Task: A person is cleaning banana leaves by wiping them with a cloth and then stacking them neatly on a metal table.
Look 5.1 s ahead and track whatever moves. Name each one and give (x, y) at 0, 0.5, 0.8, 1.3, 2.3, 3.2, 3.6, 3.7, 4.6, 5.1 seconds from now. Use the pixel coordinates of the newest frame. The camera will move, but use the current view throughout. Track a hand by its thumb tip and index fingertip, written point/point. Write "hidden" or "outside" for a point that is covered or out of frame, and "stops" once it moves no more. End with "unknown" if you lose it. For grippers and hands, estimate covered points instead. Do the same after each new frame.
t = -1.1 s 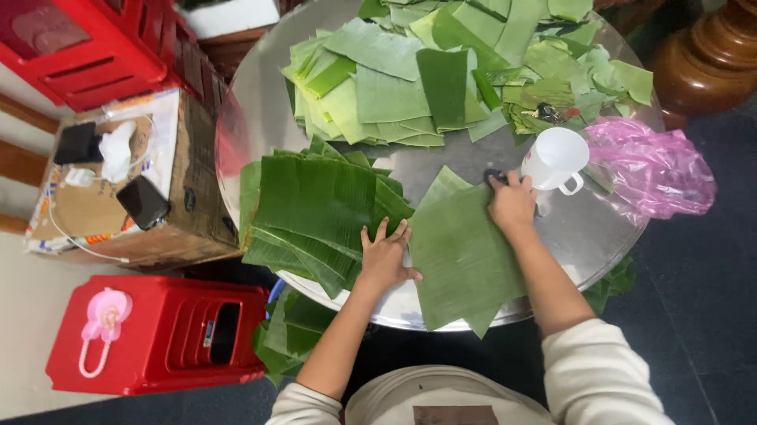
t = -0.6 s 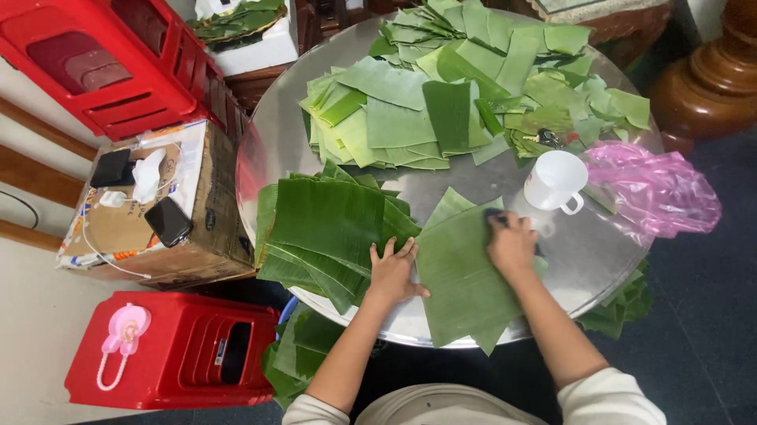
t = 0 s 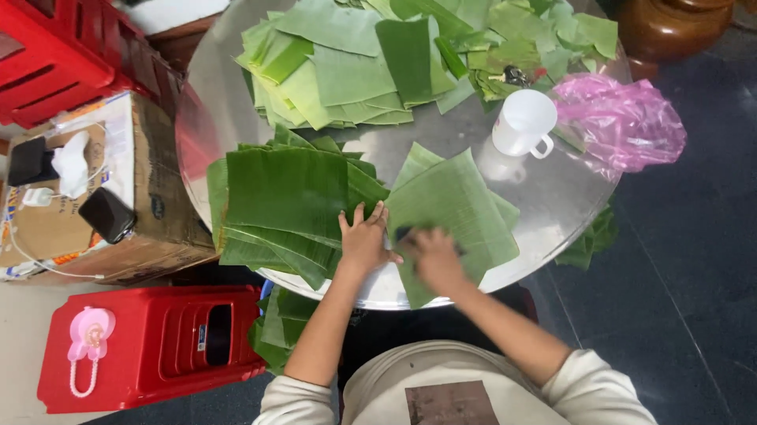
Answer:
dark wiping cloth: (408, 237) (464, 215) (422, 244) (435, 245) (523, 179) (394, 192) (465, 166) (428, 189) (533, 242) (515, 220)
square banana leaf with a glossy dark side: (451, 227) (451, 216) (445, 225) (445, 226) (450, 224) (445, 232) (438, 234) (447, 231) (451, 236) (314, 202)
pale green banana leaf piece: (448, 213) (467, 201) (473, 195) stops
left hand: (399, 261)/(384, 211) (421, 262)/(406, 223) (427, 293)/(404, 227) (426, 303)/(401, 228) (434, 325)/(431, 293) (367, 215)/(364, 205) (370, 220)/(370, 211) (371, 220)/(370, 214) (381, 215)/(375, 209) (309, 203)/(291, 188)
right hand: (426, 258)/(409, 242) (469, 233)/(459, 220) (439, 261)/(422, 245) (449, 265)/(433, 247) (521, 192)/(518, 177) (402, 214)/(390, 202) (463, 190)/(452, 172) (433, 215)/(423, 203) (536, 266)/(528, 250) (511, 236)/(506, 223)

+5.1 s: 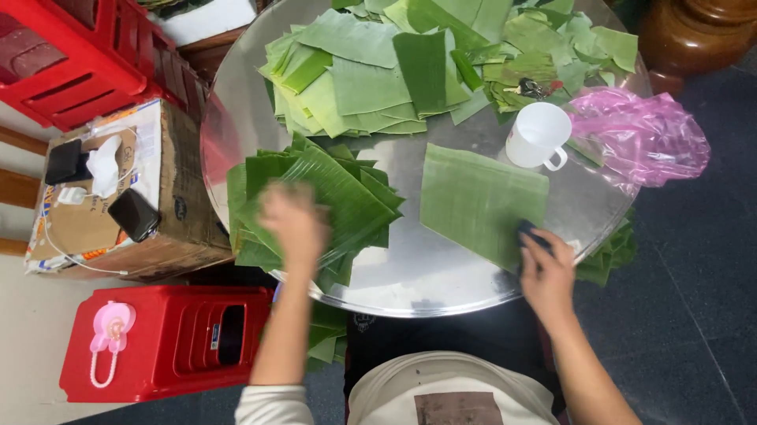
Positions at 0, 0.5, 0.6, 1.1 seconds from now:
dark wiping cloth: (529, 233) (420, 209) (415, 212) (427, 223)
pale green banana leaf piece: (483, 204) (475, 190) stops
left hand: (324, 209)/(308, 194) (426, 244)/(421, 229) (417, 240)/(415, 229) (404, 237)/(408, 221)
right hand: (525, 248)/(519, 235) (439, 224)/(417, 219) (434, 224)/(413, 219) (440, 230)/(432, 235)

